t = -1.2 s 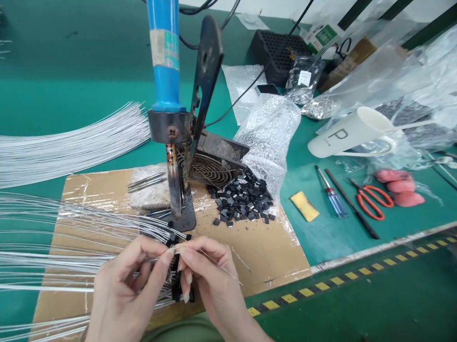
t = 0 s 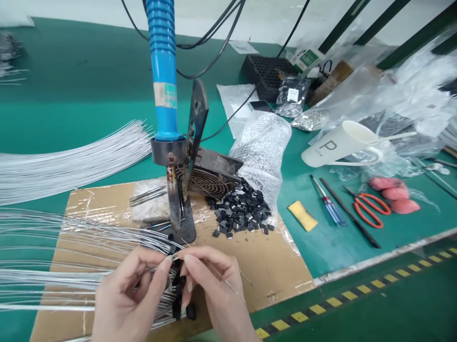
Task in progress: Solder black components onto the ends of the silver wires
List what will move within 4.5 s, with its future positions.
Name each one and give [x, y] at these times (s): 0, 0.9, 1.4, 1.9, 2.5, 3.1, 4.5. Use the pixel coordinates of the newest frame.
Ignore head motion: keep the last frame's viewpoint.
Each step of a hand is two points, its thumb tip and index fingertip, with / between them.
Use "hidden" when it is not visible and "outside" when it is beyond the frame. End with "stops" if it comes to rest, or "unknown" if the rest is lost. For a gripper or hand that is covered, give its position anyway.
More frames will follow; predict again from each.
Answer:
thin solder wire: [223, 277] [222, 276] [224, 274] [218, 279] [252, 292] [251, 280] [227, 280]
small black component: hidden hidden hidden hidden [221, 236] [208, 251] [182, 258]
right hand: [185, 257]/[177, 261] [181, 262]/[178, 270] [183, 261]/[179, 272] [185, 261]/[176, 269] [223, 236]/[218, 235] [209, 247]/[202, 248] [185, 256]/[178, 258]

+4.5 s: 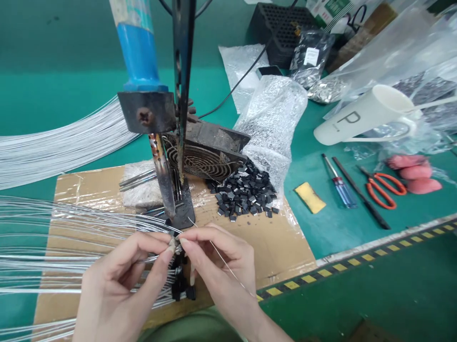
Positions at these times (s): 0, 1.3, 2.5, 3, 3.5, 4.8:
thin solder wire: [227, 266] [226, 275] [229, 260] [230, 261] [230, 264] [227, 267]
small bunch of silver wires: [150, 257] [148, 241] [145, 232] stops
small black component: [179, 244] [177, 229] [173, 222] stops
left hand: [169, 253]/[169, 259] [168, 234]/[169, 241] [163, 225]/[166, 230] [163, 227]/[166, 230] [163, 226]/[164, 231] [164, 227]/[167, 232]
right hand: [182, 243]/[174, 245] [196, 249]/[204, 264] [195, 235]/[204, 258] [196, 233]/[206, 256] [194, 233]/[204, 255] [191, 238]/[201, 254]

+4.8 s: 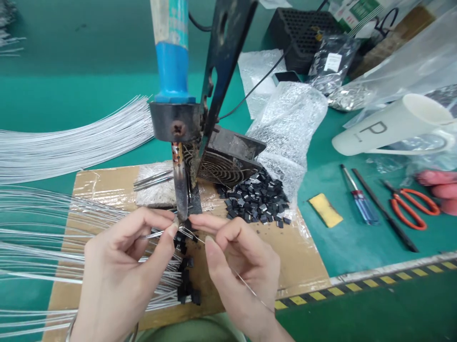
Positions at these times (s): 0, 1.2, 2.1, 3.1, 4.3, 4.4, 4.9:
thin solder wire: [237, 275] [237, 276] [236, 278] [230, 286] stops

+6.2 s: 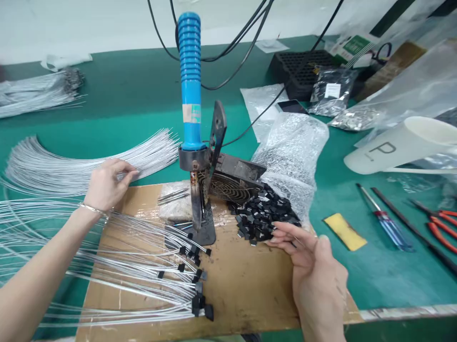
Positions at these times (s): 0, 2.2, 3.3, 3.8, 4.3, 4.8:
thin solder wire: hidden [237, 297] [242, 279] stops
small bunch of silver wires: hidden [166, 274] [173, 262] stops
left hand: [141, 171]/[136, 167] [175, 281]/[176, 263] [191, 260]/[186, 272] [191, 262]/[188, 271] [191, 267]/[188, 277] [190, 263]/[188, 272]
right hand: [322, 235]/[280, 230] [199, 280]/[207, 305] [204, 256]/[194, 258] [201, 260]/[196, 263] [201, 262]/[200, 269] [204, 259]/[198, 268]

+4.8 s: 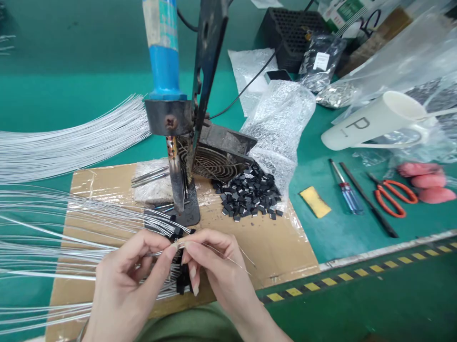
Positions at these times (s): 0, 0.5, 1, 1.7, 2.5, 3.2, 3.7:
left hand: [171, 248]/[169, 257] [169, 248]/[167, 254] [168, 244]/[168, 253] [172, 244]/[175, 251] [173, 241]/[175, 246] [169, 246]/[167, 252] [170, 247]/[165, 255]
right hand: [185, 243]/[180, 253] [187, 241]/[181, 249] [187, 237]/[182, 249] [190, 236]/[184, 247] [184, 240]/[181, 241] [185, 242]/[183, 247] [188, 243]/[183, 244]

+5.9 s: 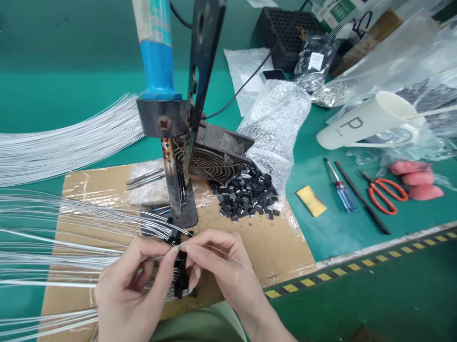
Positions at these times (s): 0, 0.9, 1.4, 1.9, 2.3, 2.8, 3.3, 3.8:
thin solder wire: [230, 256] [225, 263] [253, 265] [252, 261] [243, 254] [230, 256] [229, 256] [240, 282]
small bunch of silver wires: [155, 257] [154, 252] [153, 251] [153, 250] [155, 250] [157, 255] [157, 254] [156, 246]
small black component: hidden hidden [220, 215] [215, 220] [202, 233] [185, 244] [185, 244] [183, 235]
left hand: [169, 252]/[166, 259] [171, 246]/[171, 250] [168, 246]/[163, 243] [167, 246]/[162, 244] [171, 245]/[168, 248] [179, 249]/[180, 256] [180, 247]/[179, 258] [176, 240]/[175, 246]
right hand: [187, 248]/[185, 252] [194, 239]/[180, 241] [223, 214]/[221, 215] [220, 224]/[212, 221] [201, 230]/[201, 230] [187, 240]/[186, 243] [186, 238]/[184, 242] [216, 240]/[203, 216]

